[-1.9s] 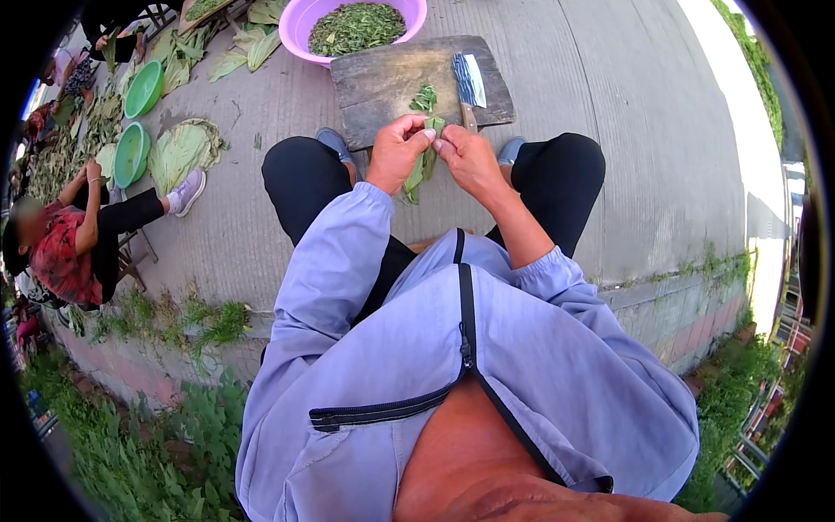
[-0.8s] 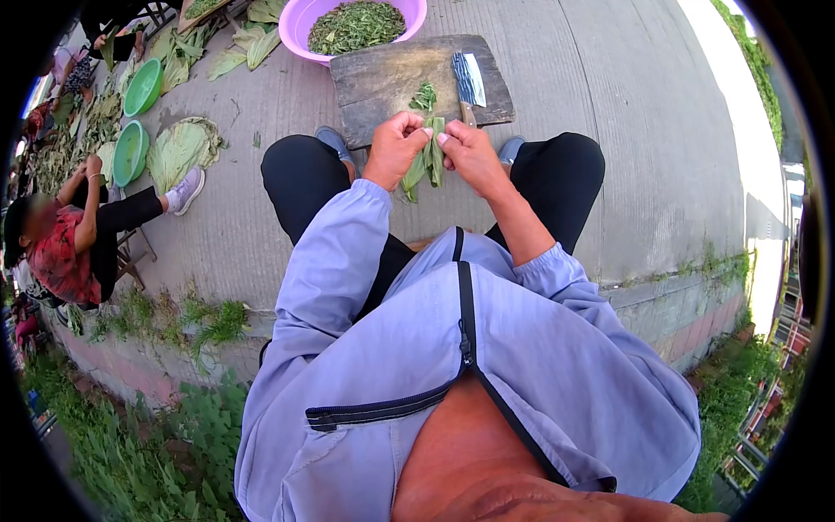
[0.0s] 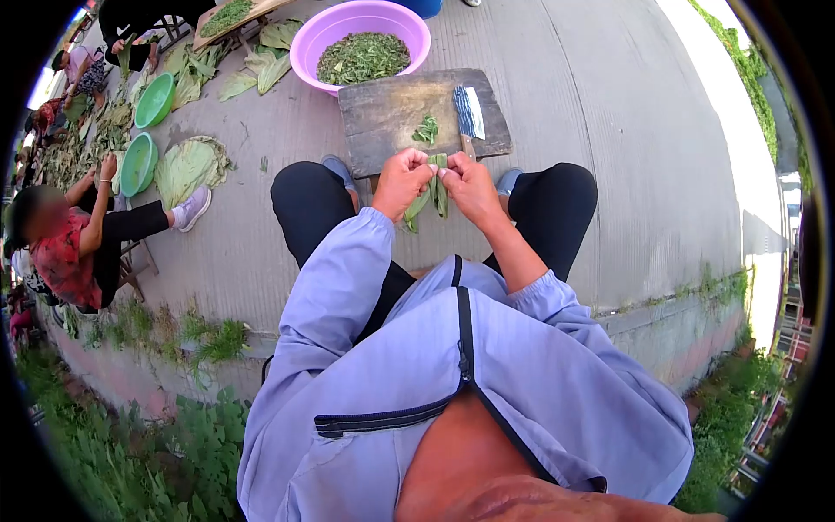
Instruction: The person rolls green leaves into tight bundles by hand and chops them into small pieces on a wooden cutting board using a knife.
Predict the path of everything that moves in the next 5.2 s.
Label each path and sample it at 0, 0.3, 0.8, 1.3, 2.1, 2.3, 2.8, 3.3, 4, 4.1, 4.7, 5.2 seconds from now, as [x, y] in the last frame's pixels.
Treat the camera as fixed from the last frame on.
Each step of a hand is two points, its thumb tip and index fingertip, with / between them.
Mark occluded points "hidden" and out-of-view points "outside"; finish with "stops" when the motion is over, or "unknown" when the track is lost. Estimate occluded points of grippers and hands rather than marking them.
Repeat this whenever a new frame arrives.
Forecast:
green leaf bundle: [438, 174] [439, 175] [441, 174] [441, 173] [440, 177] [440, 177] [442, 179] [444, 183] [443, 183] [443, 183] [442, 191] [439, 195]
left hand: [435, 169]/[430, 167] [438, 172]/[431, 171] [441, 171]/[435, 171] [443, 173]/[437, 172] [436, 174]/[430, 174] [437, 174]/[430, 175] [439, 177]/[434, 177] [442, 180]/[436, 178] [439, 178]/[432, 177] [440, 178]/[432, 177] [438, 179]/[433, 180] [437, 174]/[432, 184]

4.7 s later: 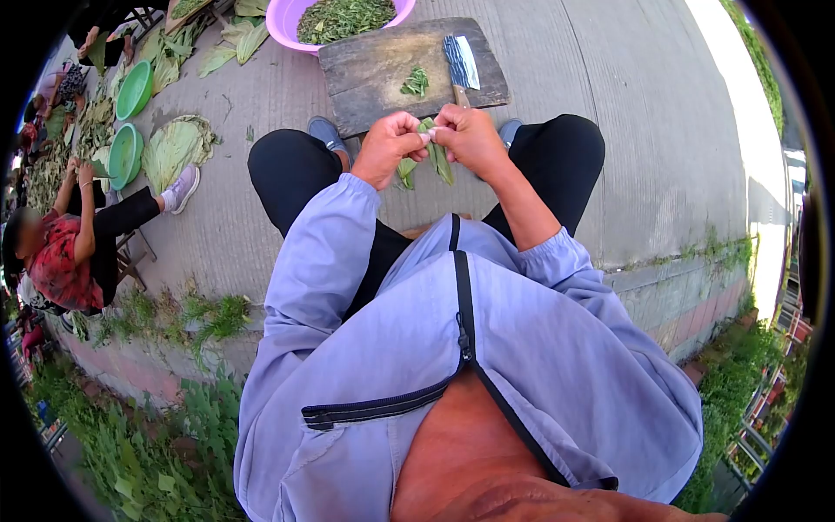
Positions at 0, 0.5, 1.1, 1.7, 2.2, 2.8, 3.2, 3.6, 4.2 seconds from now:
green leaf bundle: [433, 146] [430, 151] [434, 148] [435, 143] [434, 140] [433, 135] [428, 130] [423, 123] [421, 127]
left hand: [427, 133]/[422, 134] [426, 128]/[422, 140] [421, 123]/[422, 131] [425, 124]/[424, 131] [422, 121]/[419, 126] [429, 125]/[427, 126] [421, 118]/[421, 120] [421, 122]/[420, 119] [424, 128]/[419, 123]

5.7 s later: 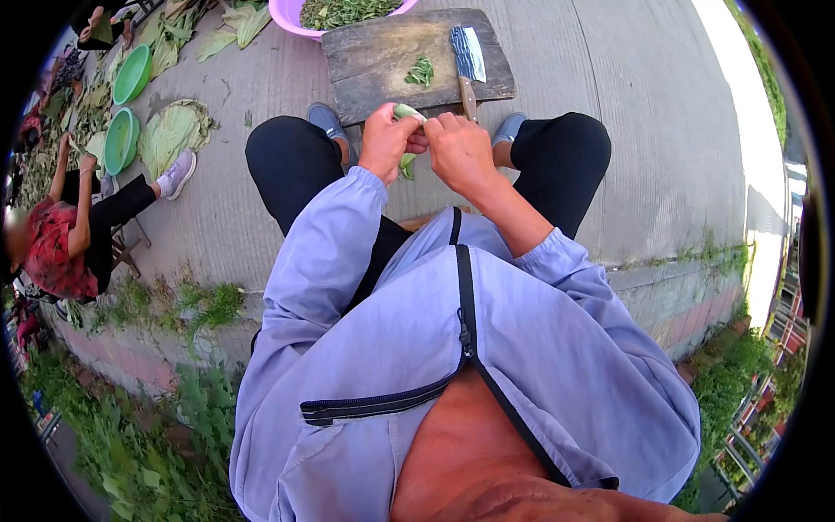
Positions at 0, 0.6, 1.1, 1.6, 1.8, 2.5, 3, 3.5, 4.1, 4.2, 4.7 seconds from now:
green leaf bundle: [412, 116] [420, 120] [419, 116] [415, 119] [421, 115] [427, 106] [425, 114] [439, 111] [447, 103] [445, 101] [433, 83]
left hand: [419, 117]/[416, 117] [425, 121]/[419, 105] [423, 116]/[414, 116] [423, 120]/[412, 121] [424, 117]/[418, 115] [423, 106]/[422, 102] [425, 117]/[424, 114] [442, 116]/[440, 112] [445, 106]/[441, 99] [443, 104]/[440, 98] [434, 93]/[434, 83]
right hand: [432, 137]/[435, 134] [432, 136]/[442, 135] [425, 133]/[431, 132] [425, 134]/[429, 129] [427, 130]/[431, 127] [429, 124]/[439, 122] [428, 136]/[444, 133] [438, 134]/[449, 131] [447, 119]/[457, 114] [451, 122]/[456, 114] [454, 125]/[458, 116]

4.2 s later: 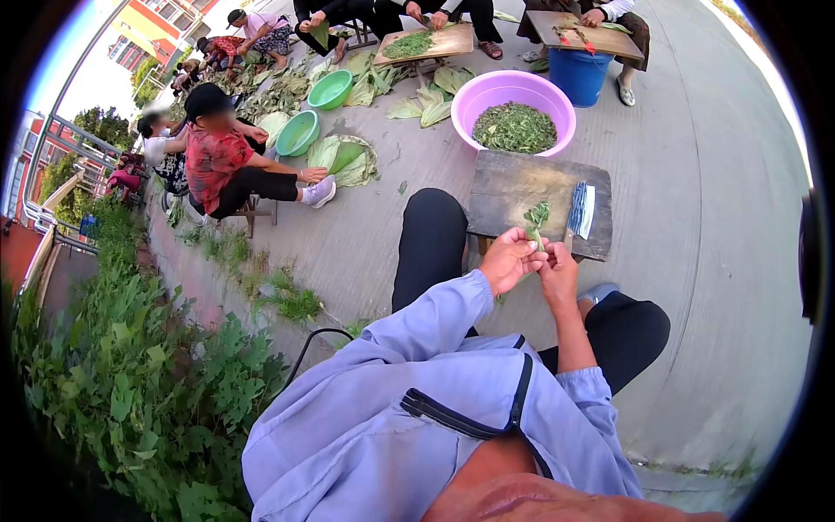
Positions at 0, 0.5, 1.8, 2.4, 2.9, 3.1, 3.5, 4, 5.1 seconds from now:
green leaf bundle: [536, 240] [530, 222] [530, 168] [540, 171] [540, 175] [540, 178] [544, 219] [551, 250] [547, 257]
wooden-handled kitchen knife: [581, 217] [581, 217] [581, 217] [578, 215] [579, 215] [580, 196] [588, 174] [559, 193] [540, 220]
left hand: [532, 241]/[532, 236] [528, 230]/[531, 222] [519, 174]/[530, 170] [532, 175]/[536, 171] [532, 177]/[534, 174] [532, 182]/[535, 179] [531, 220]/[537, 217] [535, 249]/[543, 249] [531, 252]/[538, 255]
right hand: [536, 259]/[542, 254] [539, 264]/[547, 258] [573, 225]/[580, 228] [558, 246]/[574, 244] [569, 245]/[577, 240] [578, 227]/[585, 222] [582, 200]/[587, 201] [566, 225]/[574, 226] [556, 248]/[561, 246]

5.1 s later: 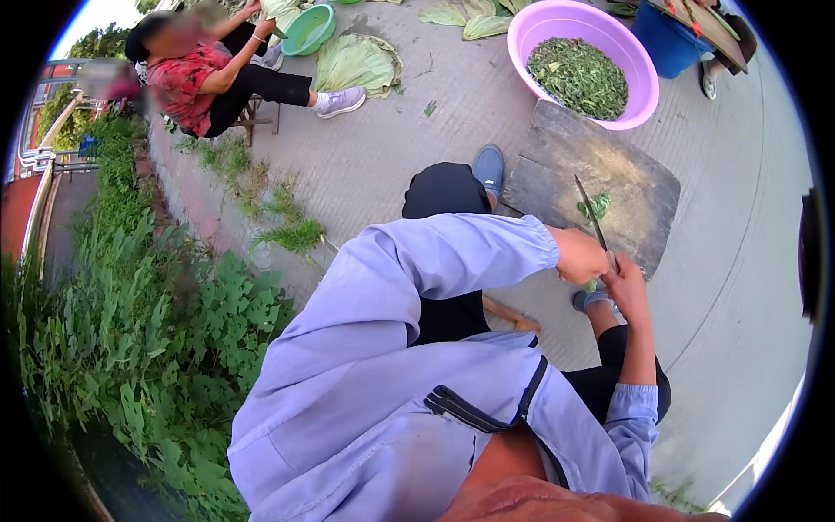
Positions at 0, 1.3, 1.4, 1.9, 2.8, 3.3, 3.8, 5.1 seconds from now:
green leaf bundle: [591, 284] [590, 281] [590, 280] [590, 277] [589, 229] [588, 245] [588, 249] [589, 259]
wooden-handled kitchen knife: [595, 222] [596, 215] [598, 213] [588, 212] [613, 214] [615, 223] [614, 224] [621, 214]
left hand: [576, 273]/[583, 275] [581, 273]/[584, 273] [582, 272]/[585, 271] [577, 269]/[582, 270] [581, 224]/[586, 221] [581, 235]/[589, 236] [581, 238]/[588, 241] [581, 249]/[589, 250]
right hand: [603, 271]/[610, 270] [608, 262]/[613, 265] [610, 260]/[614, 262] [604, 263]/[608, 265] [614, 258]/[621, 261] [614, 266]/[622, 268] [615, 266]/[623, 268] [620, 260]/[629, 263]

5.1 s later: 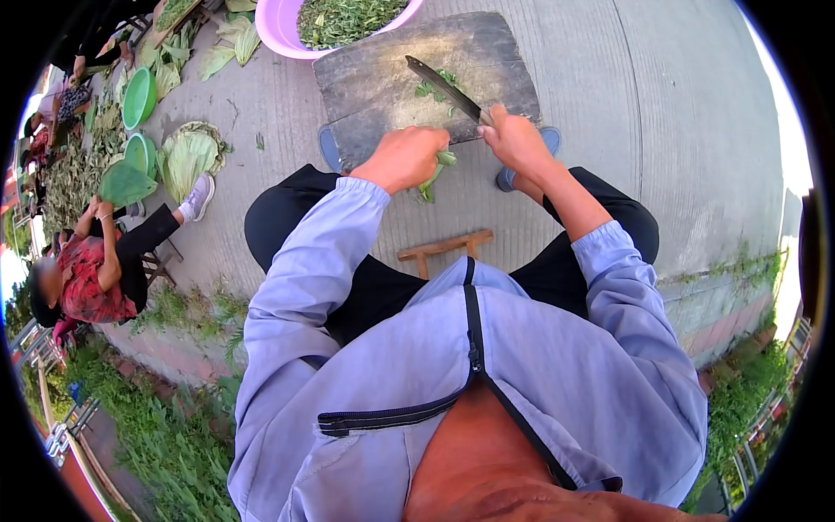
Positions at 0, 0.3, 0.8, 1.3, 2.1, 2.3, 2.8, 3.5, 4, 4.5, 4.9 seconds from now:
wooden-handled kitchen knife: [447, 90] [445, 103] [446, 102] [445, 101] [445, 105] [449, 96] [458, 88] [453, 90] [448, 93] [431, 115] [428, 108]
right hand: [483, 130]/[497, 124] [479, 136]/[495, 127] [479, 135]/[495, 128] [480, 135]/[493, 128] [481, 139]/[493, 130] [483, 131]/[497, 125] [487, 125]/[501, 119] [484, 127]/[501, 122] [481, 130]/[497, 122] [473, 146]/[486, 135] [472, 142]/[486, 131]

